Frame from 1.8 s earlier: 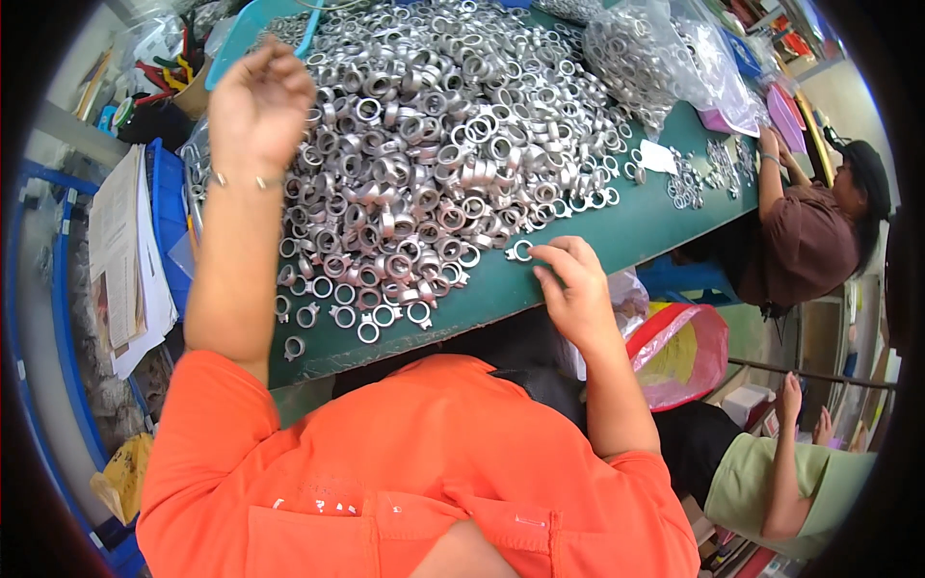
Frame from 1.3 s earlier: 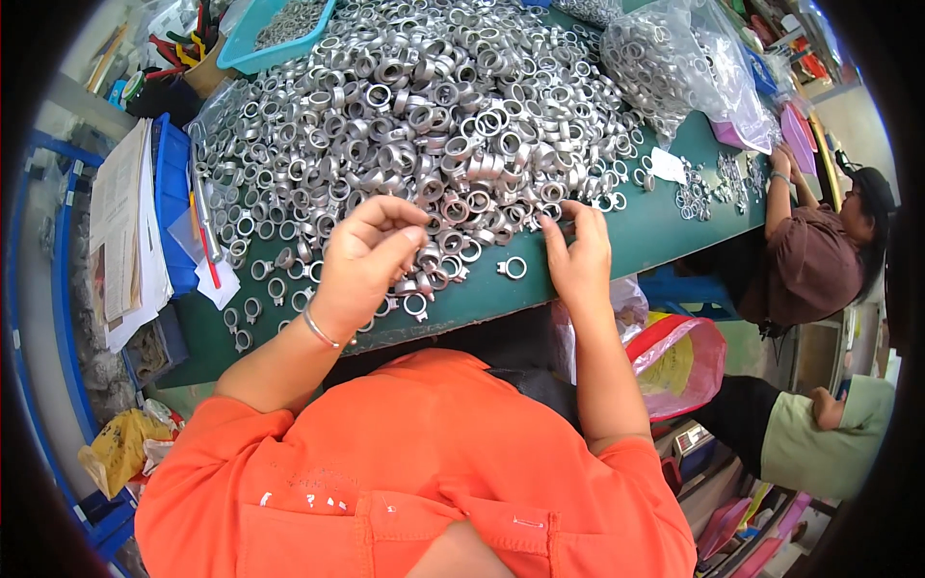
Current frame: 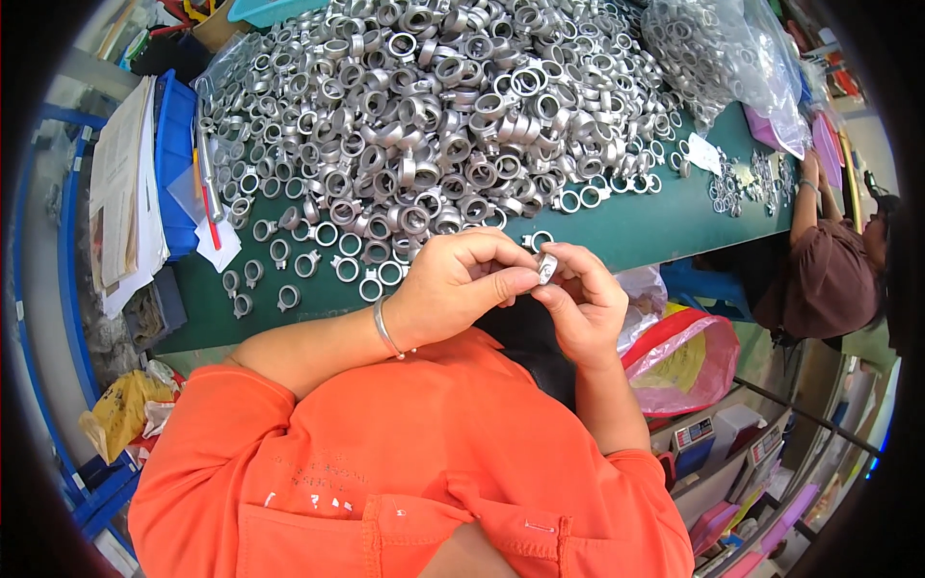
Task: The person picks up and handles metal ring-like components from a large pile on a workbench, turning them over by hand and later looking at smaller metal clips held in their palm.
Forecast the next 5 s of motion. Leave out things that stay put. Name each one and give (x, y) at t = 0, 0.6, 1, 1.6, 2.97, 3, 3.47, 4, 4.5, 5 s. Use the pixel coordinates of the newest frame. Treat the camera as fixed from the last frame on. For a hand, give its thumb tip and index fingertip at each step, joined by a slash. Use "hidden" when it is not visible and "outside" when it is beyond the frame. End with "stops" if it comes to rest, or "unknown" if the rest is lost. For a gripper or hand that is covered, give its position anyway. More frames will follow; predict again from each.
silver metal ring clamp: (546, 269) (549, 269) (536, 267) (789, 59) hidden hidden hidden hidden hidden hidden
silver metal ring clamp: hidden hidden hidden hidden (551, 281) (551, 281) (538, 286) (538, 274) (538, 260) (501, 251)
left hand: (525, 276)/(534, 269) (517, 276)/(524, 266) (512, 270)/(516, 259) (491, 253)/(495, 244) (525, 281)/(529, 269) (524, 280)/(528, 269) (516, 274)/(525, 265) (511, 267)/(523, 256) (512, 244)/(529, 235) (492, 224)/(521, 218)
right hand: (531, 289)/(545, 248) (554, 277)/(559, 256) (533, 284)/(547, 271) (786, 55)/(796, 43) (544, 295)/(584, 267) (546, 295)/(587, 264) (534, 299)/(565, 280) (538, 288)/(546, 259) (540, 276)/(560, 263) (546, 252)/(558, 226)

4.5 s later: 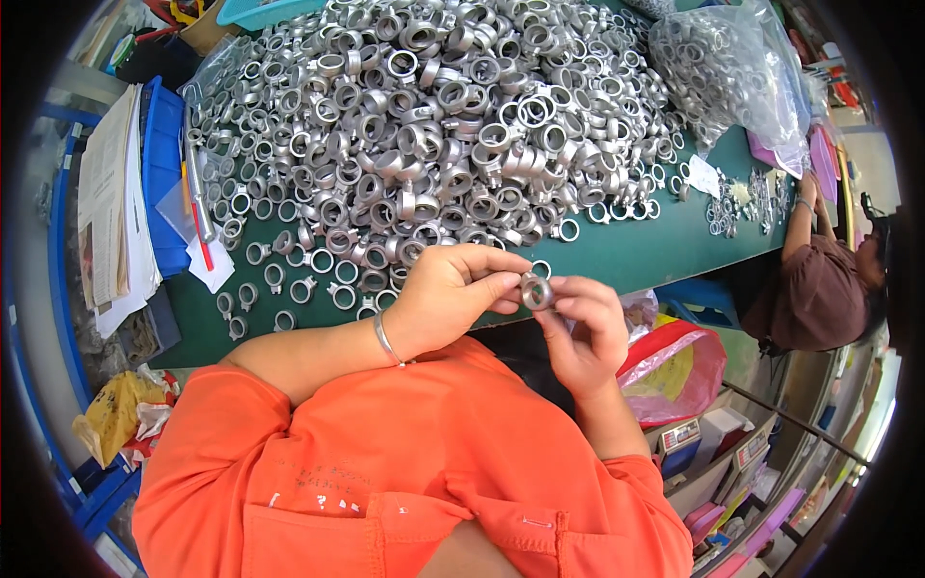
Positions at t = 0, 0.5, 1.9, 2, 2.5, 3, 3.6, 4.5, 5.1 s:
silver metal ring clamp: (536, 292) (500, 281) (468, 303) (470, 308) (475, 312) (479, 310) (480, 316) (477, 299) hidden
silver metal ring clamp: (539, 269) (539, 269) (546, 282) (545, 296) (537, 326) (528, 331) (503, 326) hidden hidden
silver metal ring clamp: (568, 230) (568, 230) (568, 230) (568, 230) (568, 230) (568, 230) (568, 230) (541, 293) (473, 281)
left hand: (511, 275)/(528, 265) (492, 255)/(521, 247) (507, 306)/(507, 306) (515, 310)/(515, 314) (519, 318)/(519, 318) (522, 313)/(525, 311) (501, 272)/(526, 300) (521, 309)/(518, 298) (482, 268)/(496, 263)
right hand: (538, 308)/(559, 299) (543, 277)/(556, 253) (535, 292)/(552, 274) (537, 303)/(555, 291) (524, 329)/(534, 323) (509, 337)/(525, 329) (501, 353)/(515, 328) (532, 307)/(546, 296) (548, 261)/(550, 246)

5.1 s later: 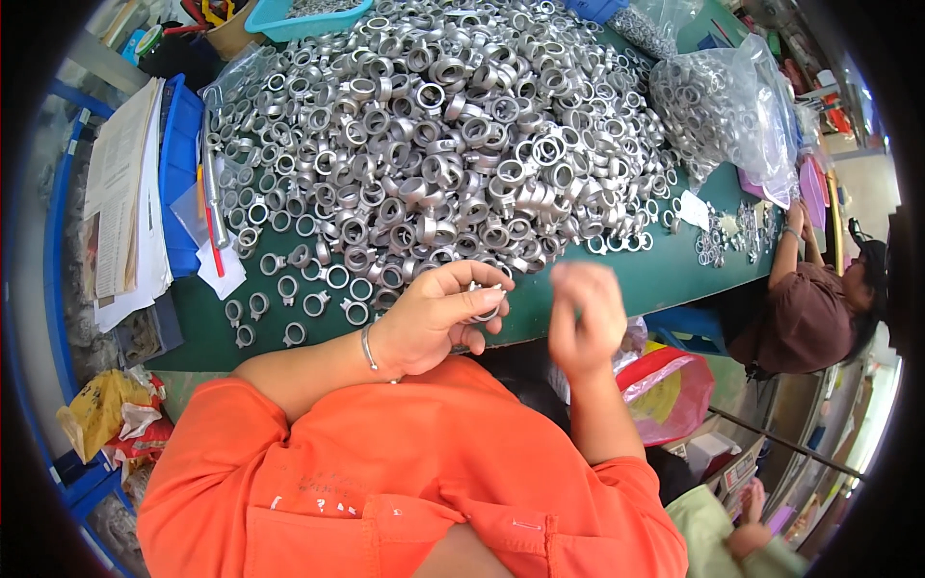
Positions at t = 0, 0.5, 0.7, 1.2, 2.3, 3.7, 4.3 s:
silver metal ring clamp: (484, 303) (485, 295) (483, 308) (480, 328) hidden hidden hidden
silver metal ring clamp: hidden (545, 287) (534, 302) (538, 317) (524, 262) (488, 309) (490, 314)
left hand: (494, 292)/(506, 288) (522, 300)/(522, 297) (523, 321)/(523, 306) (515, 327)/(523, 314) (513, 286)/(512, 270) (494, 276)/(496, 276) (500, 283)/(503, 282)
right hand: (552, 288)/(555, 275) (542, 301)/(550, 289) (543, 312)/(556, 276) (526, 333)/(547, 302) (528, 278)/(529, 271) (538, 202)/(560, 195) (547, 214)/(555, 197)

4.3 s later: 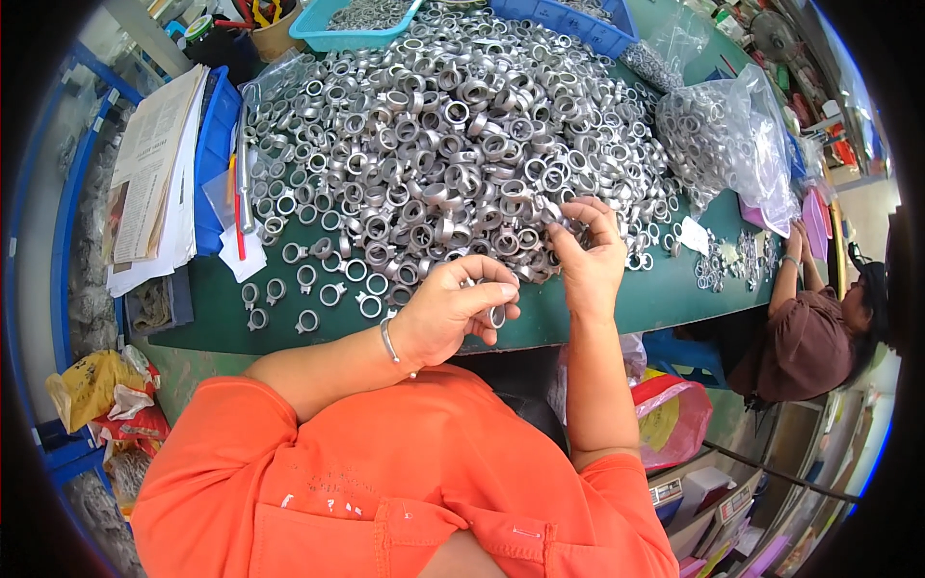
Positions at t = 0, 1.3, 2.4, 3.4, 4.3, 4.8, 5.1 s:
silver metal ring clamp: (497, 314) (483, 282) hidden hidden hidden hidden hidden
silver metal ring clamp: (574, 231) (543, 297) hidden hidden hidden hidden hidden
silver metal ring clamp: hidden hidden hidden (525, 326) (453, 309) (473, 306) (474, 312)
silver metal ring clamp: hidden hidden hidden hidden (507, 273) (503, 296) (514, 305)
left hand: (508, 285)/(511, 285) (505, 293)/(505, 263) (501, 281)/(510, 264) (509, 337)/(513, 329) (477, 309)/(471, 315) (496, 318)/(494, 306) (493, 323)/(497, 312)
right hand: (553, 229)/(562, 212) (538, 320)/(572, 282) (665, 373)/(671, 368) (539, 329)/(540, 313) (508, 271)/(513, 254) (517, 301)/(531, 288) (504, 321)/(514, 289)

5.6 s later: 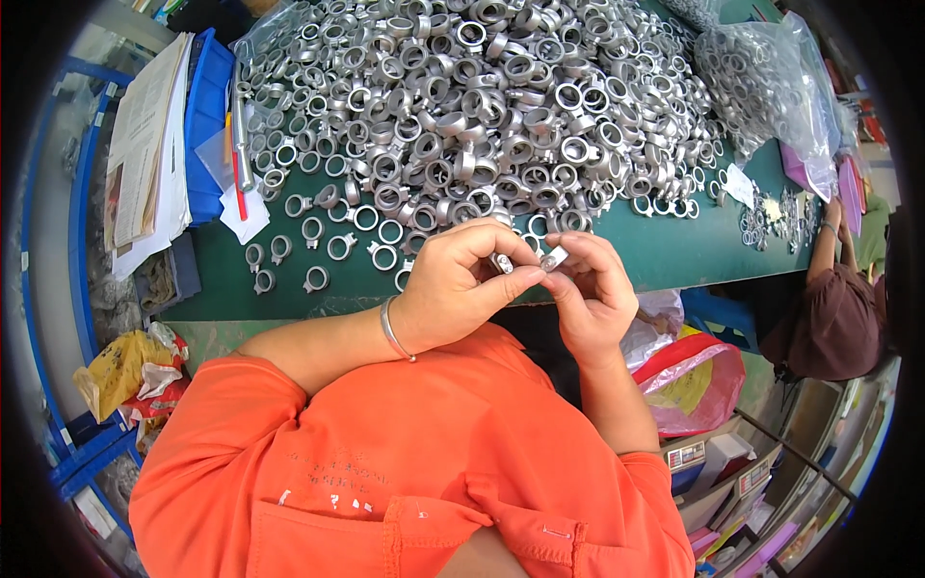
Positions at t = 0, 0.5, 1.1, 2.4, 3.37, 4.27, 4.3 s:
silver metal ring clamp: (502, 263) (483, 241) (489, 260) (501, 263) hidden hidden hidden
silver metal ring clamp: (554, 259) (492, 278) hidden hidden hidden hidden hidden
silver metal ring clamp: hidden (569, 205) (550, 253) (559, 262) hidden hidden hidden
left hand: (525, 273)/(529, 260) (516, 243)/(521, 248) (536, 273)/(536, 262) (551, 273)/(553, 273) (555, 279)/(562, 276) (512, 260)/(509, 251) (505, 254)/(499, 244)
right hand: (545, 272)/(563, 241) (556, 203)/(571, 183) (569, 245)/(555, 221) (556, 281)/(573, 272) (582, 251)/(593, 241) (558, 247)/(575, 243) (565, 235)/(584, 233)

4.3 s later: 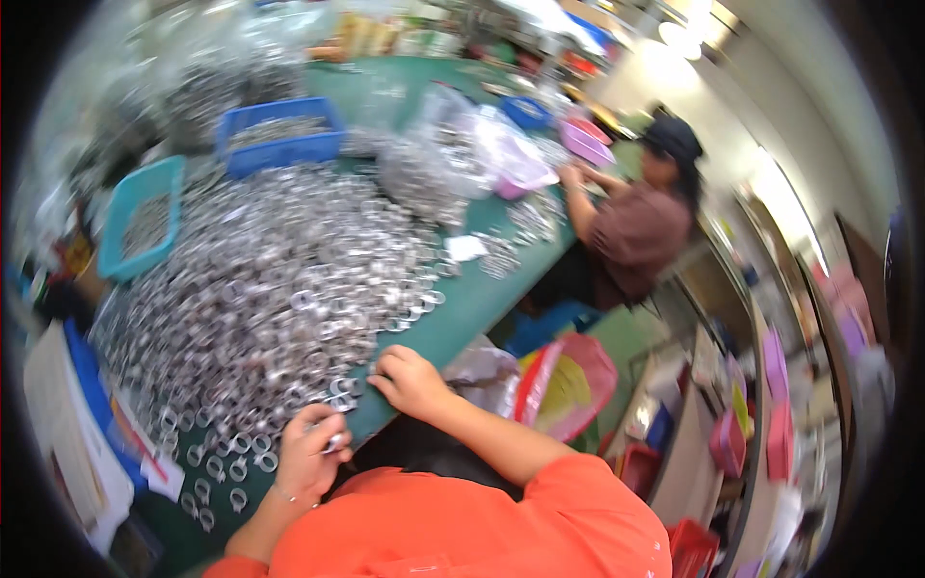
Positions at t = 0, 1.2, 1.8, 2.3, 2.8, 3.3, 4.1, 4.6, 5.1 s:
silver metal ring clamp: hidden (390, 371) (391, 367) (392, 380) (366, 406) (376, 410) (342, 427) (350, 448) hidden
left hand: (338, 417)/(331, 414) (350, 447)/(355, 436) (346, 445)/(345, 428) (337, 436)/(338, 425) (367, 427)/(364, 421) (361, 424)/(365, 410) (370, 417)/(369, 414) (346, 409)/(361, 403) (347, 424)/(350, 426)
right hand: (373, 383)/(384, 373) (569, 394)/(575, 396) (384, 381)/(390, 360) (399, 385)/(400, 377) (380, 404)/(371, 388) (380, 417)/(382, 400) (384, 407)/(380, 407) (379, 424)/(373, 413) (377, 419)/(374, 410)

